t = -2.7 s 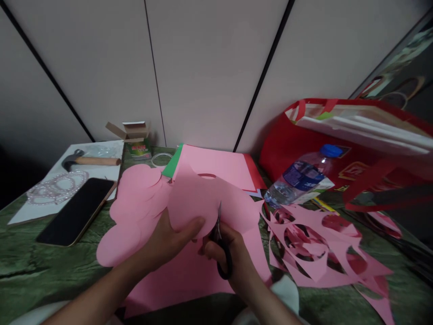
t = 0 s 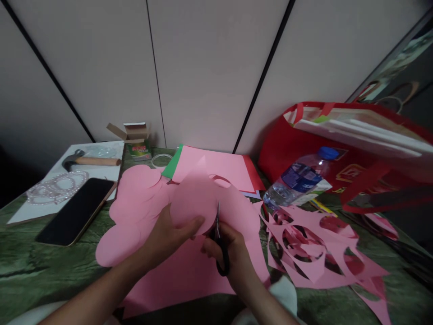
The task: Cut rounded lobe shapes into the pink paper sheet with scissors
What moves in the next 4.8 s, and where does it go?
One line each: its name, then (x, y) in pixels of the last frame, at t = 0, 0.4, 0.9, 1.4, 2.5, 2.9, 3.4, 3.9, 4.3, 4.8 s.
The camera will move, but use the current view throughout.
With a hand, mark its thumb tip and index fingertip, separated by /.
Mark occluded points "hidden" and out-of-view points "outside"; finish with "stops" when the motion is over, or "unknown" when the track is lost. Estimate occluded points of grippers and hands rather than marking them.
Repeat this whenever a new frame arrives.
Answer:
pink paper sheet with scalloped cut edge: (230, 203) (230, 203) (232, 204) (233, 207) (237, 195) (238, 195) (240, 199) (239, 200) (239, 202) (240, 204)
left hand: (202, 218)/(199, 219) (203, 217)/(199, 221) (201, 215)/(195, 218) (199, 209)/(194, 225) (206, 223)/(196, 234) (205, 222)/(194, 236) (205, 222)/(194, 233) (203, 221)/(191, 234) (201, 213)/(190, 230) (202, 214)/(196, 243)

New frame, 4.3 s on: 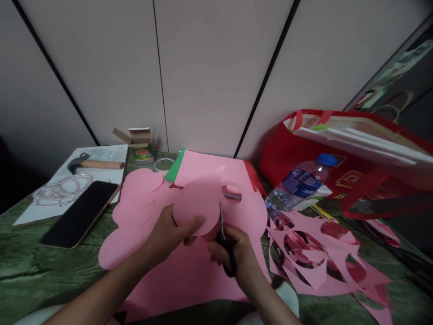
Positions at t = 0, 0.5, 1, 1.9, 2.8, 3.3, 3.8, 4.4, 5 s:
pink paper sheet with scalloped cut edge: (242, 207) (243, 209) (238, 220) stops
left hand: (204, 217)/(194, 234) (206, 218)/(199, 247) (208, 225)/(198, 242) (209, 228)/(204, 237) (208, 227)/(202, 230) (208, 226)/(201, 228) (207, 230)/(201, 233) (205, 229)/(198, 231) (201, 228)/(196, 230)
right hand: (206, 243)/(213, 246) (204, 244)/(211, 245) (208, 250)/(216, 243) (207, 252)/(216, 246) (207, 249)/(216, 246) (207, 250)/(215, 248) (207, 255)/(216, 246) (207, 253)/(215, 247) (208, 251)/(216, 250)

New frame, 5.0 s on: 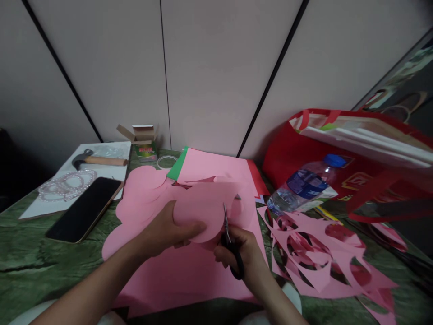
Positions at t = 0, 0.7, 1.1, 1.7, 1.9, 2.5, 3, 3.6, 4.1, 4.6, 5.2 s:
left hand: (205, 225)/(199, 227) (209, 212)/(200, 239) (210, 223)/(199, 244) (210, 222)/(199, 238) (209, 222)/(197, 238) (208, 220)/(196, 233) (206, 217)/(195, 230) (199, 204)/(191, 221) (216, 222)/(212, 240) (213, 234)/(207, 247) (215, 240)/(216, 247)

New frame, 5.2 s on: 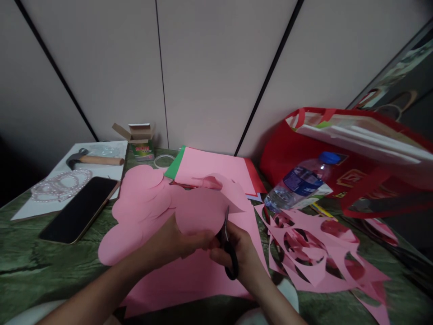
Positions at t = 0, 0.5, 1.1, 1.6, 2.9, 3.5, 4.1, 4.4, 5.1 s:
left hand: (211, 238)/(212, 245) (209, 238)/(207, 241) (207, 239)/(206, 233) (203, 229)/(192, 235) (210, 230)/(204, 247) (211, 229)/(201, 250) (211, 227)/(197, 249) (209, 227)/(195, 250) (213, 228)/(203, 249)

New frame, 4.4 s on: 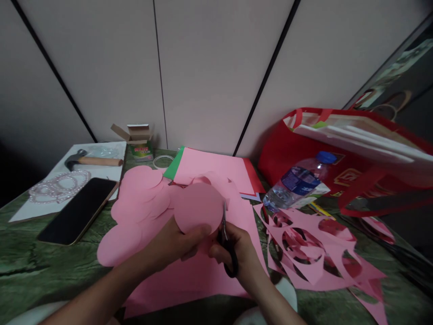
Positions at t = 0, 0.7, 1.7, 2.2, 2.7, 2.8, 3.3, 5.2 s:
black-handled scissors: (227, 241) (225, 244) (226, 242) (227, 240) (227, 240) (228, 241) (227, 241) (254, 222)
pink paper sheet with scalloped cut edge: (237, 217) (237, 217) (237, 217) (237, 217) (237, 217) (237, 217) (237, 217) (224, 232)
left hand: (208, 227)/(194, 249) (212, 228)/(201, 249) (207, 226)/(194, 247) (205, 220)/(190, 245) (204, 225)/(191, 240) (204, 226)/(191, 240) (202, 225)/(183, 237) (173, 187)/(175, 193)
right hand: (206, 249)/(215, 245) (204, 253)/(214, 242) (206, 248)/(214, 245) (209, 247)/(216, 243) (208, 247)/(216, 243) (208, 247)/(216, 243) (209, 246)/(216, 241) (244, 210)/(249, 207)

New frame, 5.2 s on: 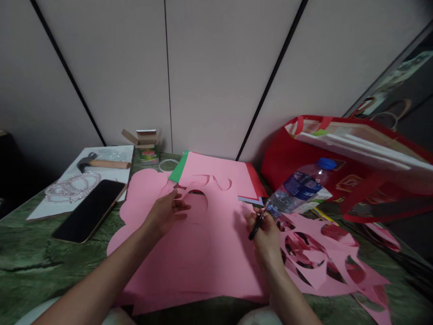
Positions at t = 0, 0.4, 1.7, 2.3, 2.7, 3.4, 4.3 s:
black-handled scissors: (258, 224) (258, 223) (279, 220) (251, 225) (219, 251) (228, 247) (232, 247)
pink paper sheet with scalloped cut edge: (229, 233) (228, 233) (244, 196) (200, 194) (193, 190) (200, 200) (203, 204)
left hand: (180, 189)/(182, 194) (181, 190)/(183, 196) (212, 215)/(216, 224) (203, 204)/(211, 218) (203, 203)/(206, 218) (212, 222)/(204, 236) (214, 227)/(201, 248)
right hand: (247, 213)/(253, 210) (247, 211)/(253, 210) (265, 206)/(271, 202) (233, 216)/(239, 211) (197, 259)/(205, 242) (209, 246)/(216, 244) (213, 245)/(220, 238)

